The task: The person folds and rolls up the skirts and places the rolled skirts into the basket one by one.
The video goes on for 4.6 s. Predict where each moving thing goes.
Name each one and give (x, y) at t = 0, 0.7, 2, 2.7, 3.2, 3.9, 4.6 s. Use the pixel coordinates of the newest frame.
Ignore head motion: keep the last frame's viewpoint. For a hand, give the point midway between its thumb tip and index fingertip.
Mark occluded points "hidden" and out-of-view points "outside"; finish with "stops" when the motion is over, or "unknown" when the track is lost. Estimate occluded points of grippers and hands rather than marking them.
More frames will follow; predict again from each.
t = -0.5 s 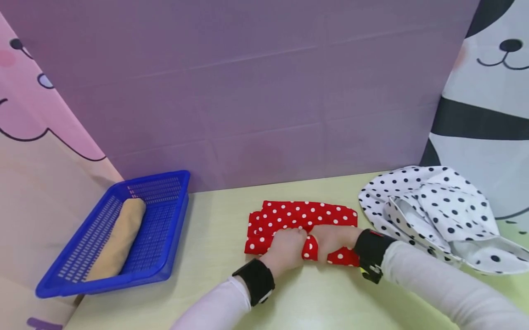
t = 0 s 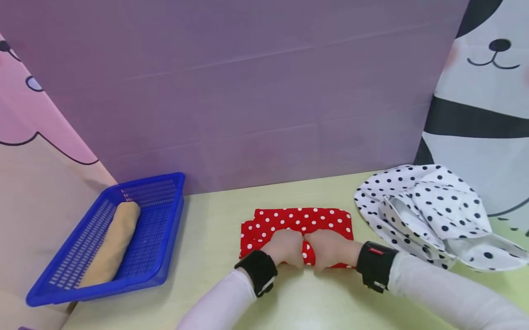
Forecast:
red skirt with white polka dots: (298, 234) (294, 238) (297, 243) (296, 245) (297, 251) (296, 252) (301, 251)

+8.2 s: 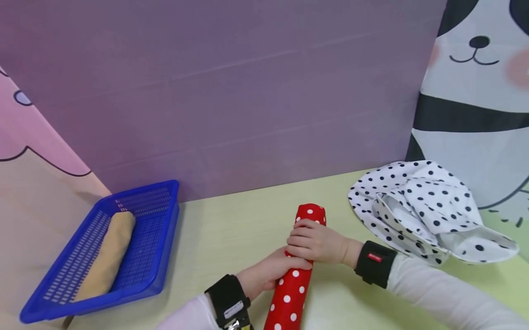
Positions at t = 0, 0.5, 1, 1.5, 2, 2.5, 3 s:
red skirt with white polka dots: (296, 271) (284, 269) (248, 228) (194, 177) (166, 184) (141, 187) (140, 221)
left hand: (309, 257) (298, 257) (258, 206) (206, 168) (174, 173) (150, 187) (146, 221)
right hand: (293, 254) (284, 250) (266, 219) (216, 241) (161, 262) (156, 261) (155, 261)

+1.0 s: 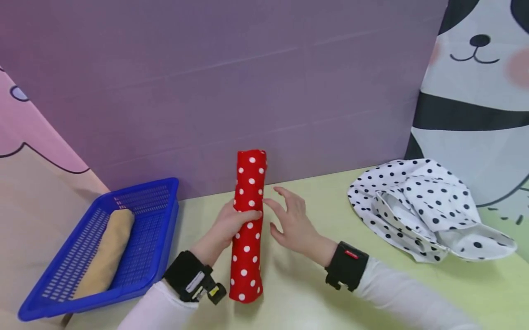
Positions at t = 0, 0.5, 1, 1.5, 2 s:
red skirt with white polka dots: (249, 225) (195, 175) (167, 182) (141, 184) (140, 219)
left hand: (259, 204) (207, 165) (174, 171) (150, 185) (145, 219)
right hand: (267, 217) (217, 239) (161, 259) (156, 259) (155, 259)

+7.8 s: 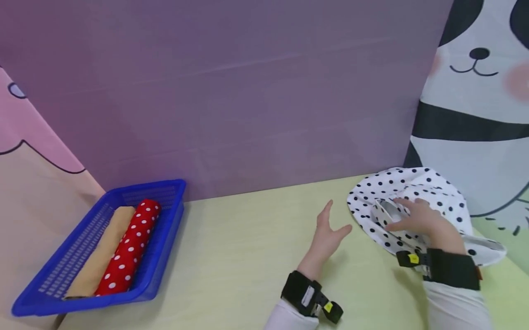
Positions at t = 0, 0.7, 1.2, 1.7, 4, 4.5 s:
white skirt with black polka dots: (415, 215) (374, 213) (358, 215) (346, 217) (313, 213) (306, 222)
left hand: (341, 212) (345, 218) (320, 229) (305, 223) (246, 196) (250, 201)
right hand: (392, 213) (351, 237) (350, 241) (361, 238) (401, 179) (378, 201)

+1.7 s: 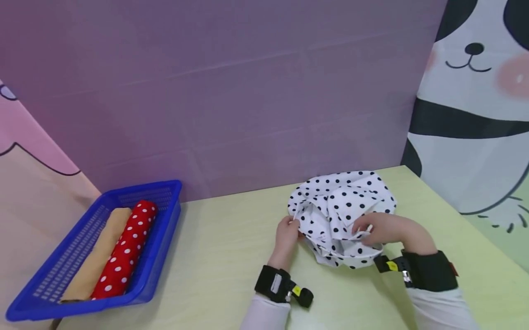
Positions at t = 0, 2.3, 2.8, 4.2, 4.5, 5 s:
white skirt with black polka dots: (342, 215) (307, 213) (300, 222) (295, 212) (289, 217) (279, 215)
left hand: (302, 222) (241, 197) (246, 201) (224, 195) (222, 196) (221, 209)
right hand: (357, 237) (396, 178) (372, 199) (385, 182) (371, 191) (357, 197)

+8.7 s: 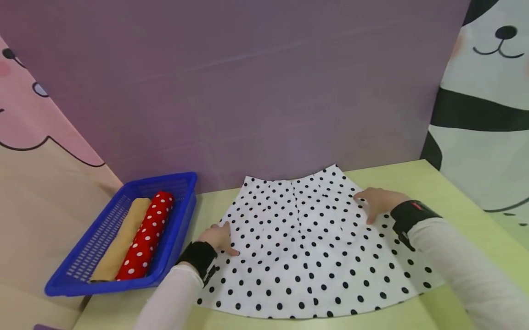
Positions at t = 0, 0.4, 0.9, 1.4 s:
left hand: (234, 236) (223, 239) (216, 250) unknown

